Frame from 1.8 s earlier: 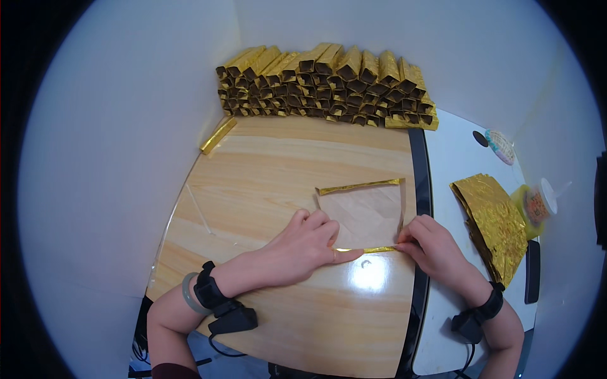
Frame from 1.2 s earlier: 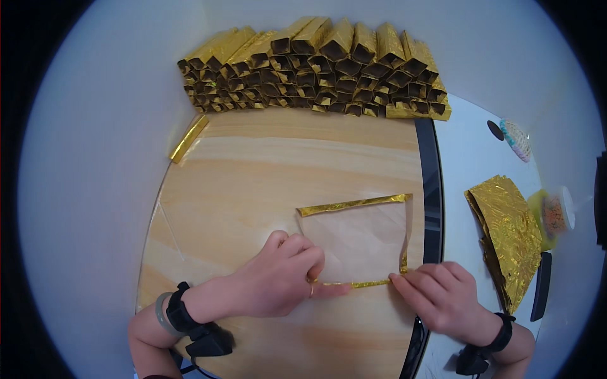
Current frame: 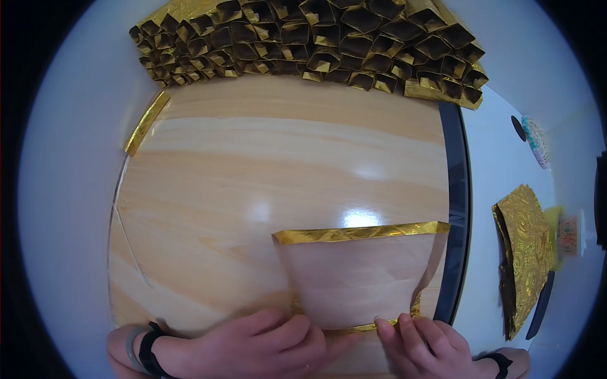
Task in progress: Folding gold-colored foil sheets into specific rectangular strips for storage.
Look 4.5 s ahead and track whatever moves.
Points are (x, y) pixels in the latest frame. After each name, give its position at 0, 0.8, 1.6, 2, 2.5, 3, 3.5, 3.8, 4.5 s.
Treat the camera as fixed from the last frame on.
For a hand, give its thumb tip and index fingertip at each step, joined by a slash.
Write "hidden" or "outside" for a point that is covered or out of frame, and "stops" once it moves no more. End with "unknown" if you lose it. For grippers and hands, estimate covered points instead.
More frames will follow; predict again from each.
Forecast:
gold foil sheet: (358, 278) (361, 274) (358, 271) (358, 273) (358, 274) (359, 273) (358, 267) (355, 262) (361, 297)
left hand: (295, 344)/(342, 330) (296, 343)/(349, 322) (286, 338)/(341, 326) (282, 333)/(337, 326) (263, 335)/(302, 327) (279, 339)/(298, 332) (287, 317)/(305, 318) (292, 312)/(304, 314) (297, 332)/(307, 323)
right hand: (406, 347)/(385, 325) (404, 341)/(370, 317) (399, 344)/(379, 312) (408, 343)/(381, 313) (418, 345)/(404, 314) (431, 340)/(419, 310) (428, 318)/(421, 303) (418, 308)/(418, 298) (423, 325)/(424, 316)

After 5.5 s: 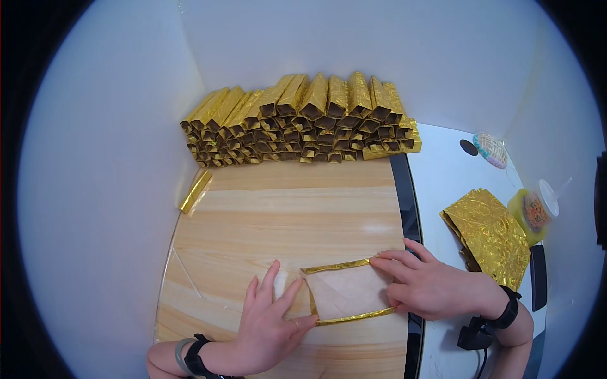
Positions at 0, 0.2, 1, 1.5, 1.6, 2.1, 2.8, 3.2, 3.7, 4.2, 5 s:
left hand: (308, 329)/(312, 320) (306, 329)/(310, 323) (313, 324)/(314, 317) (313, 323)/(311, 319) (314, 325)/(313, 319) (312, 325)/(306, 322) (308, 302)/(310, 298) (319, 316)/(320, 305) (314, 302)/(318, 295) (315, 293)/(315, 283) (318, 303)/(315, 287)
right hand: (404, 305)/(397, 296) (399, 303)/(392, 297) (400, 306)/(395, 294) (399, 310)/(405, 295) (400, 310)/(407, 295) (399, 309)/(408, 293) (401, 280)/(403, 271) (402, 284)/(399, 273) (400, 277)/(406, 272) (398, 271)/(404, 267) (394, 279)/(393, 269)

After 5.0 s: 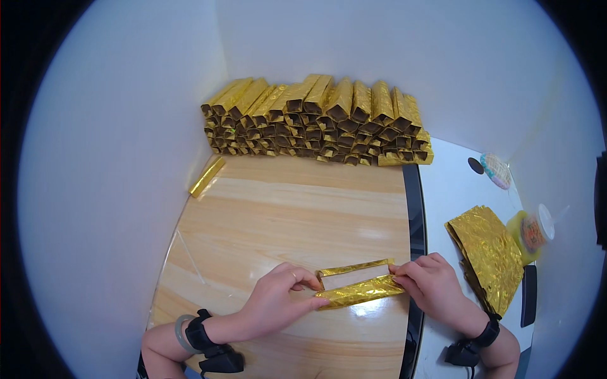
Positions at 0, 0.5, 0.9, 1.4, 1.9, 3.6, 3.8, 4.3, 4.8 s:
left hand: (322, 299)/(320, 283) (316, 297)/(314, 290) (316, 297)/(314, 290) (314, 266)/(314, 261) (312, 265)/(311, 258) (318, 294)/(312, 279) (322, 296)/(315, 282) (319, 288)/(313, 281) (317, 289)/(318, 275)
right hand: (396, 282)/(397, 272) (394, 284)/(396, 273) (395, 283)/(396, 274) (392, 261)/(396, 262) (389, 259)/(394, 251) (397, 276)/(397, 270) (399, 274)/(397, 270) stops

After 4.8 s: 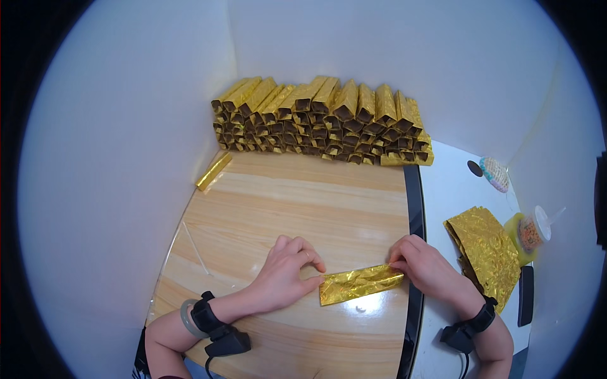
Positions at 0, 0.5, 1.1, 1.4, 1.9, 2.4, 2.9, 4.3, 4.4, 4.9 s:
gold foil sheet: (361, 284) (365, 279) (362, 281) (357, 289) (355, 303) stops
left hand: (318, 282)/(320, 269) (319, 276)/(322, 266) (320, 279)/(331, 274) (309, 302)/(312, 301) (316, 318)/(332, 311) (325, 317)/(336, 310) (324, 317)/(337, 308) (340, 362)/(369, 327) (340, 362)/(370, 327) (341, 363)/(356, 340)
right hand: (394, 267)/(398, 261) (404, 261)/(406, 256) (415, 284)/(398, 270) (409, 303)/(393, 288) (397, 321)/(369, 308) (394, 325)/(371, 306) (393, 327)/(371, 310) (391, 289)/(383, 282) (393, 290)/(389, 280) (372, 365)/(342, 338)

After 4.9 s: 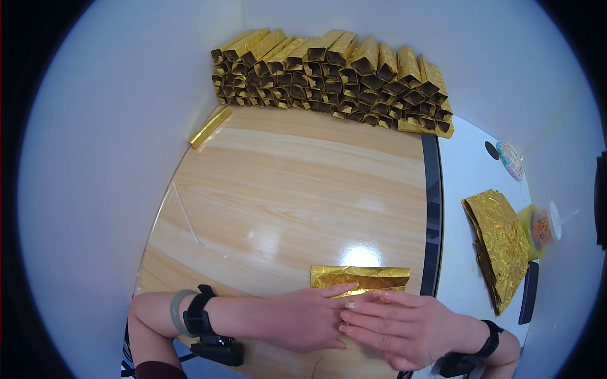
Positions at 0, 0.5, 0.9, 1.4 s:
left hand: (342, 348)/(359, 323) (346, 348)/(379, 311) (343, 342)/(380, 316) (347, 289)/(375, 250)
right hand: (378, 354)/(349, 324) (380, 348)/(385, 271) (372, 340)/(392, 264) (369, 338)/(390, 263)

